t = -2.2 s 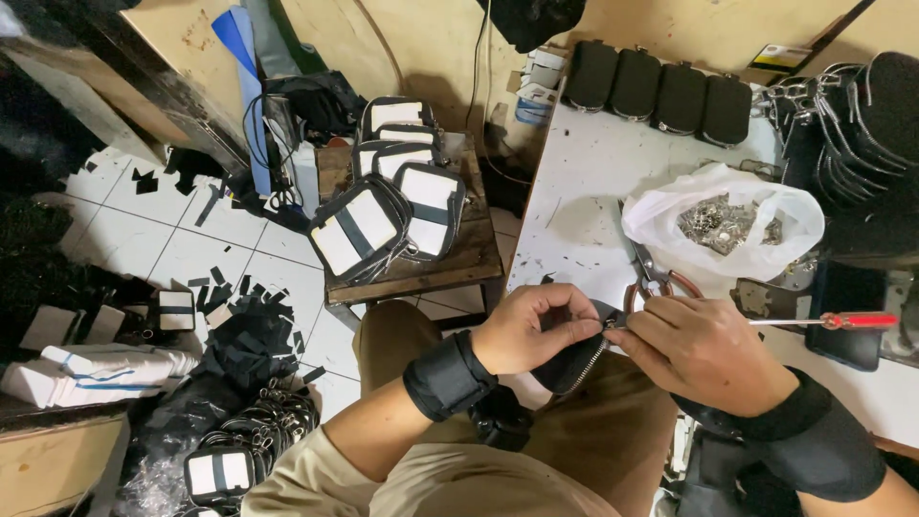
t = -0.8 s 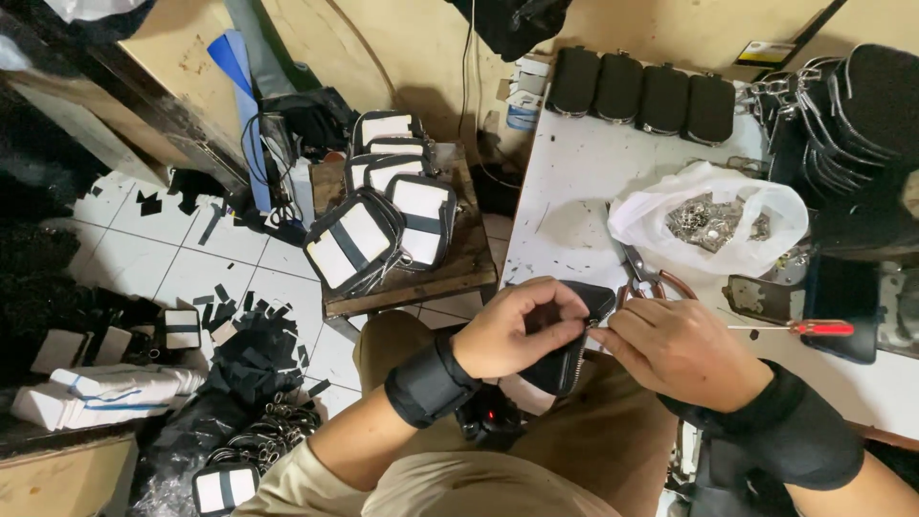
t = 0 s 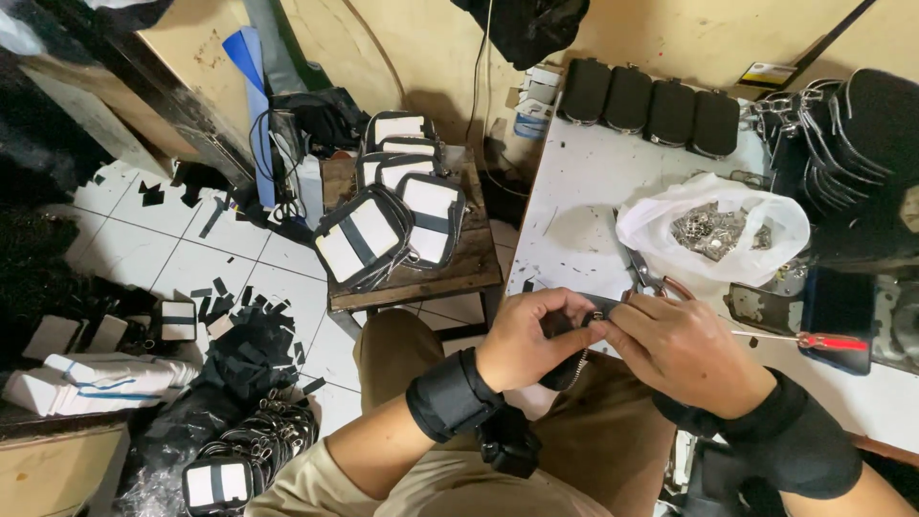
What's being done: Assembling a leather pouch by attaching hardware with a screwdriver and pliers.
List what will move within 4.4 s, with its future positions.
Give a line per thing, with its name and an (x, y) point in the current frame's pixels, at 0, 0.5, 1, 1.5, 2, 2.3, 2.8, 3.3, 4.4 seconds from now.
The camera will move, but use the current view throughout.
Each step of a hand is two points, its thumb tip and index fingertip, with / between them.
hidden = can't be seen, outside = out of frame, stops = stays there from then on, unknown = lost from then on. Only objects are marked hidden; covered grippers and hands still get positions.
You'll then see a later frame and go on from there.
black leather zip pouch: (572, 345) (581, 339) (559, 343) (524, 348) (479, 360) (462, 364) (466, 353) (539, 354) (565, 336)
red-handled screwdriver: (794, 339) (786, 341) (804, 342) (810, 393) hidden hidden hidden hidden hidden
small metal zipper slider: (596, 317) (608, 296) hidden hidden hidden hidden hidden (598, 327) (601, 284)
left hand: (602, 328)/(594, 316) (606, 330)/(583, 339) (593, 324)/(582, 315) (553, 311)/(547, 304) (505, 315)/(506, 307) (480, 315)/(479, 306) (502, 300)/(498, 296) (575, 308)/(574, 297) (585, 299)/(591, 286)
right hand: (603, 331)/(628, 337) (617, 310)/(608, 297) (625, 291)/(634, 292) (649, 286)/(629, 268) (613, 270)/(609, 256) (570, 215)/(560, 208) (587, 233)/(585, 217) (618, 342)/(614, 332) (612, 288)/(608, 275)

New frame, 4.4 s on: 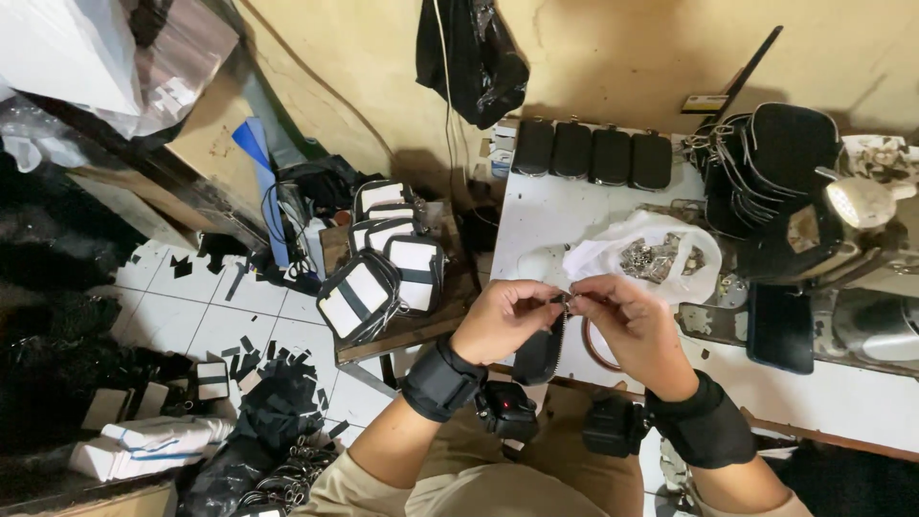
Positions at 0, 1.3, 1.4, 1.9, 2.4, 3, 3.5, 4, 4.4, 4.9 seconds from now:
black leather zip pouch: (540, 346) (544, 344) (545, 343) (551, 325) (549, 332) (552, 335) (560, 335) (569, 336) stops
right hand: (576, 301)/(571, 290) (581, 301)/(574, 279) (574, 322)/(570, 292) (587, 304)/(582, 304) (590, 311)/(587, 317) (585, 309)/(582, 313) (571, 310)/(580, 303) (571, 311)/(577, 312) (574, 315)/(577, 319) (574, 315)/(573, 319)

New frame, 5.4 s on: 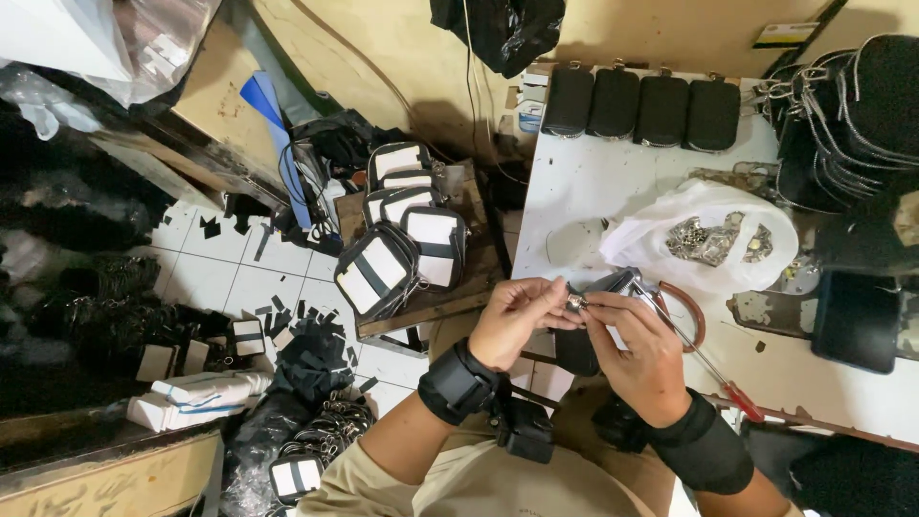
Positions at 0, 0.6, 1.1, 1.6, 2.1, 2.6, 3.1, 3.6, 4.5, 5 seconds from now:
black leather zip pouch: (579, 337) (578, 336) (579, 338) (572, 337) (577, 337) (579, 334) (585, 331) (561, 331) (554, 336) (554, 338)
red-handled screwdriver: (722, 379) (722, 379) (722, 379) (722, 379) (722, 379) (722, 379) (722, 379) (723, 368) (724, 347) (791, 347)
left hand: (566, 281)/(574, 302) (578, 294)/(579, 305) (577, 296)/(580, 305) (581, 294)/(580, 305) (586, 298)/(585, 301) (574, 279)/(580, 299) (595, 315)/(591, 301) (578, 309)/(582, 300) stops
right hand: (585, 312)/(586, 314) (587, 312)/(586, 315) (586, 315)/(587, 318) (583, 313)/(583, 318) (586, 310)/(585, 317) (589, 311)/(594, 315) (599, 307)/(598, 308) (646, 318)/(657, 307) (676, 319)/(662, 303) (666, 327)/(644, 311)

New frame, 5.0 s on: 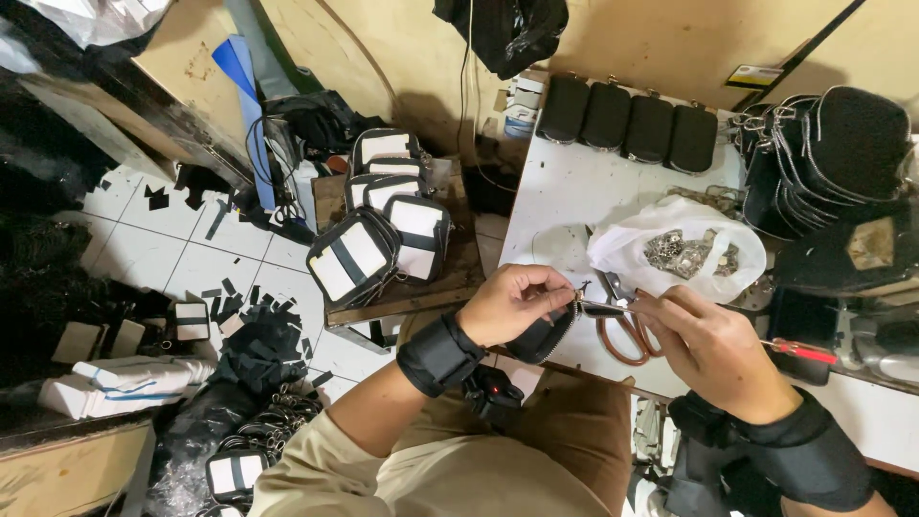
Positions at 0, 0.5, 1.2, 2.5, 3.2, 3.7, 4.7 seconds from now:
black leather zip pouch: (546, 329) (545, 331) (552, 340) (565, 312) (582, 284) (571, 286) (566, 267)
red-handled screwdriver: (767, 343) (755, 338) (781, 319) (784, 314) (783, 327) (770, 336) (772, 360)
left hand: (571, 297)/(574, 300) (573, 295)/(572, 305) (584, 288)/(596, 279) (595, 295)/(585, 293) (591, 301)/(591, 258) (581, 262)/(574, 264) (580, 258)/(550, 218)
right hand: (655, 322)/(635, 305) (644, 318)/(621, 303) (595, 311)/(615, 322) (593, 305)/(617, 318) (601, 302)/(618, 310) (573, 335)/(609, 343) (570, 332)/(605, 345)

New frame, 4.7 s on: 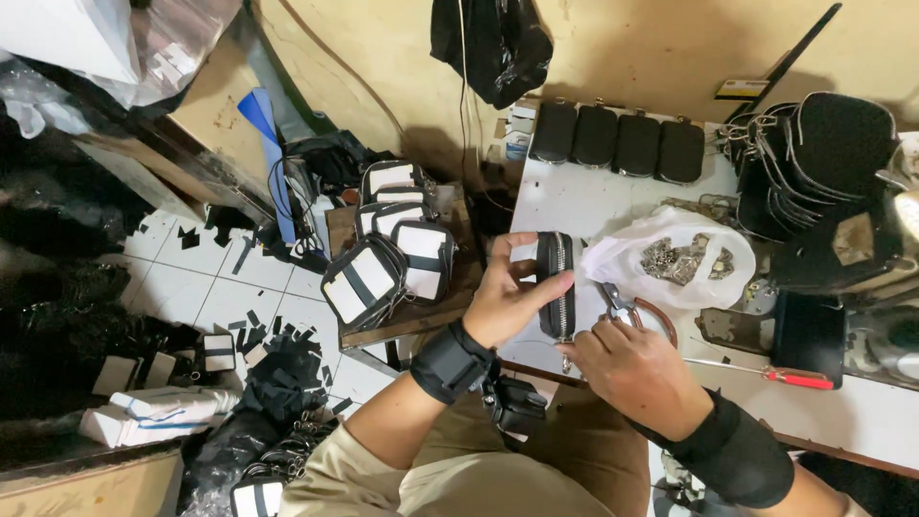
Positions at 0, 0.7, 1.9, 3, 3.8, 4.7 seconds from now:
black leather zip pouch: (556, 287) (551, 279) (558, 286) (549, 270) (501, 270) (516, 283)
red-handled screwdriver: (760, 372) (759, 370) (767, 370) (779, 352) (783, 333) hidden
left hand: (566, 278)/(539, 242) (564, 264)/(549, 229) (571, 272)/(553, 240) (555, 240)/(539, 216) (500, 250)/(496, 228) (500, 272)/(522, 222)
right hand: (563, 350)/(597, 363) (571, 350)/(605, 355) (577, 341)/(601, 349) (569, 347)/(592, 354) (620, 314)/(620, 325) (611, 305)/(609, 292)

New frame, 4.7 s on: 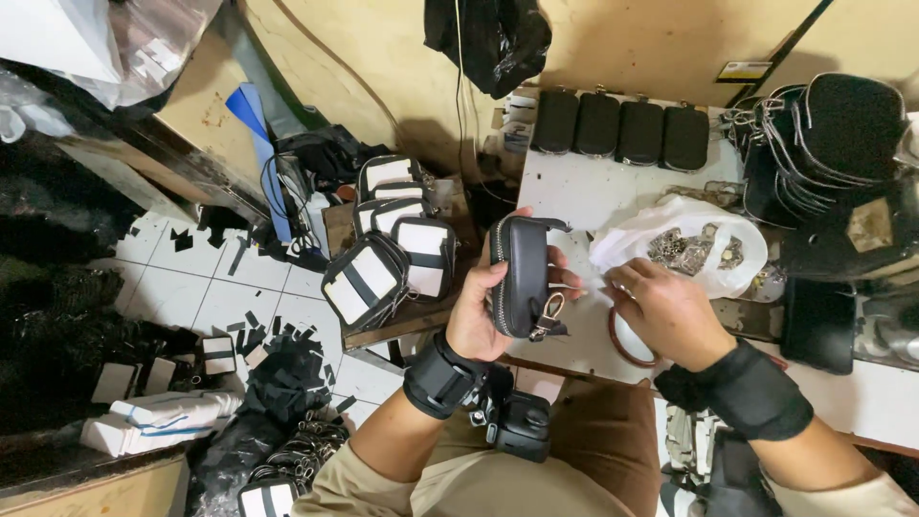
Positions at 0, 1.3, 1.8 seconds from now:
black leather zip pouch: (520, 276) (529, 281) (564, 332)
left hand: (503, 265)/(525, 213) (512, 278)/(536, 216) (565, 375)/(559, 266)
right hand: (615, 296)/(612, 283) (562, 351)/(567, 336) (585, 309)/(584, 309)

